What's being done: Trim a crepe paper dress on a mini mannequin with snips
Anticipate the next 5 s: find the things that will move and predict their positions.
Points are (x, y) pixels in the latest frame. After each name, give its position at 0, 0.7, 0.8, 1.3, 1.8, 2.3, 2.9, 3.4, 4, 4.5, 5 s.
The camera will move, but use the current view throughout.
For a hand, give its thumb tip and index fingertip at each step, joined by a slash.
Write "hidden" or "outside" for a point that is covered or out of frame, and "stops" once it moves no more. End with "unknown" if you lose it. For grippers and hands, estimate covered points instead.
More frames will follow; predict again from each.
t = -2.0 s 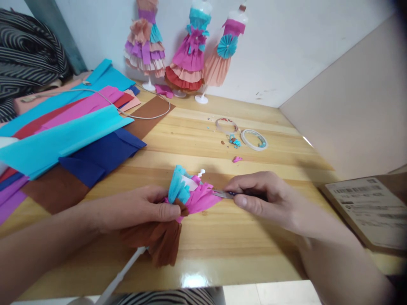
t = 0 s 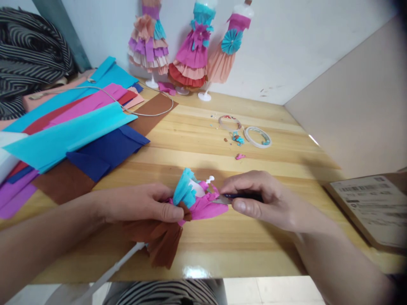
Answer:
mini mannequin in brown, pink and turquoise crepe paper dress: (170, 225) (171, 225) (171, 225) (171, 223) (171, 224) (171, 226) (171, 222) (170, 222) (170, 222) (171, 222) (168, 217)
dark blue-handled metal snips: (238, 197) (240, 196) (239, 196) (238, 191) (238, 194) (235, 197) (235, 192) (234, 193) (235, 194) (235, 189) (246, 186)
left hand: (189, 217)/(184, 224) (189, 216)/(184, 222) (190, 217)/(184, 222) (190, 214)/(185, 221) (191, 217)/(187, 222) (191, 218)/(184, 225) (188, 214)/(187, 220) (190, 213)/(191, 219) (190, 213)/(191, 219) (189, 211)/(187, 219) (188, 206)/(186, 211)
right hand: (231, 205)/(216, 207) (230, 204)/(223, 212) (230, 203)/(226, 213) (236, 195)/(223, 201) (231, 202)/(223, 210) (229, 206)/(217, 209) (228, 200)/(213, 202) (227, 201)/(213, 203) (228, 200)/(217, 206) (231, 195)/(214, 198) (244, 193)/(222, 190)

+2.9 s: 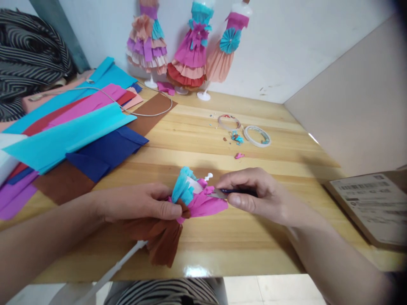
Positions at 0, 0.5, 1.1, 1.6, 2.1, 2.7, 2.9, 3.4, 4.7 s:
mini mannequin in brown, pink and turquoise crepe paper dress: (170, 222) (169, 222) (169, 222) (170, 222) (167, 217) stops
dark blue-handled metal snips: (233, 191) (233, 193) (233, 194) (233, 188) (244, 186) (241, 184) stops
left hand: (187, 213)/(186, 220) (188, 213)/(190, 219) (189, 213)/(190, 219) (188, 211)/(187, 219) (187, 206)/(185, 210) (184, 200)/(187, 204) (184, 201)/(187, 205) (183, 201)/(181, 208) (186, 202)/(186, 208)
right hand: (226, 199)/(212, 201) (225, 200)/(212, 203) (226, 199)/(216, 206) (229, 195)/(213, 197) (242, 193)/(220, 190) (240, 190)/(224, 191) (235, 192)/(222, 193) (235, 194)/(220, 194) (233, 191)/(221, 196)

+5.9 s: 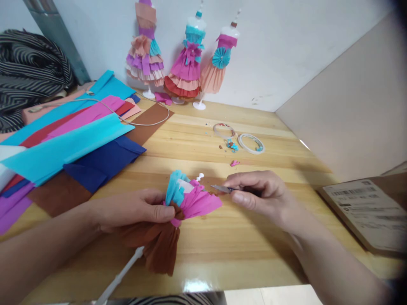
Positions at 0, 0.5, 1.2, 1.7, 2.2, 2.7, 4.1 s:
mini mannequin in brown, pink and turquoise crepe paper dress: (165, 226) (164, 222) (165, 222) (157, 222) (160, 221) (161, 225) (162, 231)
dark blue-handled metal snips: (235, 191) (235, 170) (238, 168) (252, 171) (236, 178) (225, 183) (222, 189)
left hand: (181, 213)/(178, 218) (178, 208)/(183, 210) (179, 208)/(179, 212) (174, 209)/(176, 210) (177, 209)/(179, 212) (179, 214)/(181, 216) (180, 222)/(176, 228)
right hand: (229, 194)/(222, 198) (236, 174)/(223, 172) (229, 173)/(224, 171) (254, 183)/(236, 180) (230, 187)/(230, 187) (216, 193)/(217, 192) (209, 202)/(206, 199)

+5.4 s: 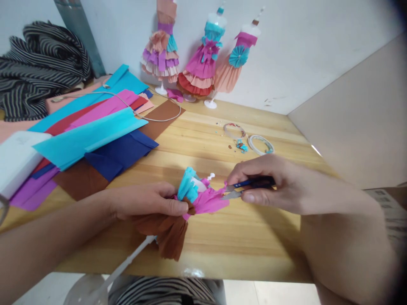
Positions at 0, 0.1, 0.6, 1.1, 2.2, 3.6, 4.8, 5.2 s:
mini mannequin in brown, pink and turquoise crepe paper dress: (175, 219) (176, 217) (179, 199) (172, 198) (175, 216) stops
dark blue-handled metal snips: (247, 186) (256, 183) (233, 164) (244, 179) (237, 180) (234, 189) (233, 187) (231, 187)
left hand: (195, 211)/(187, 214) (195, 207)/(190, 210) (196, 179)/(189, 189) (188, 182)/(184, 191) (193, 209)/(192, 216) (191, 207)/(188, 216) stops
right hand: (236, 198)/(230, 194) (245, 196)/(239, 191) (230, 172)/(222, 167) (237, 186)/(226, 183) (214, 186)/(226, 197) (223, 197)/(214, 197) stops

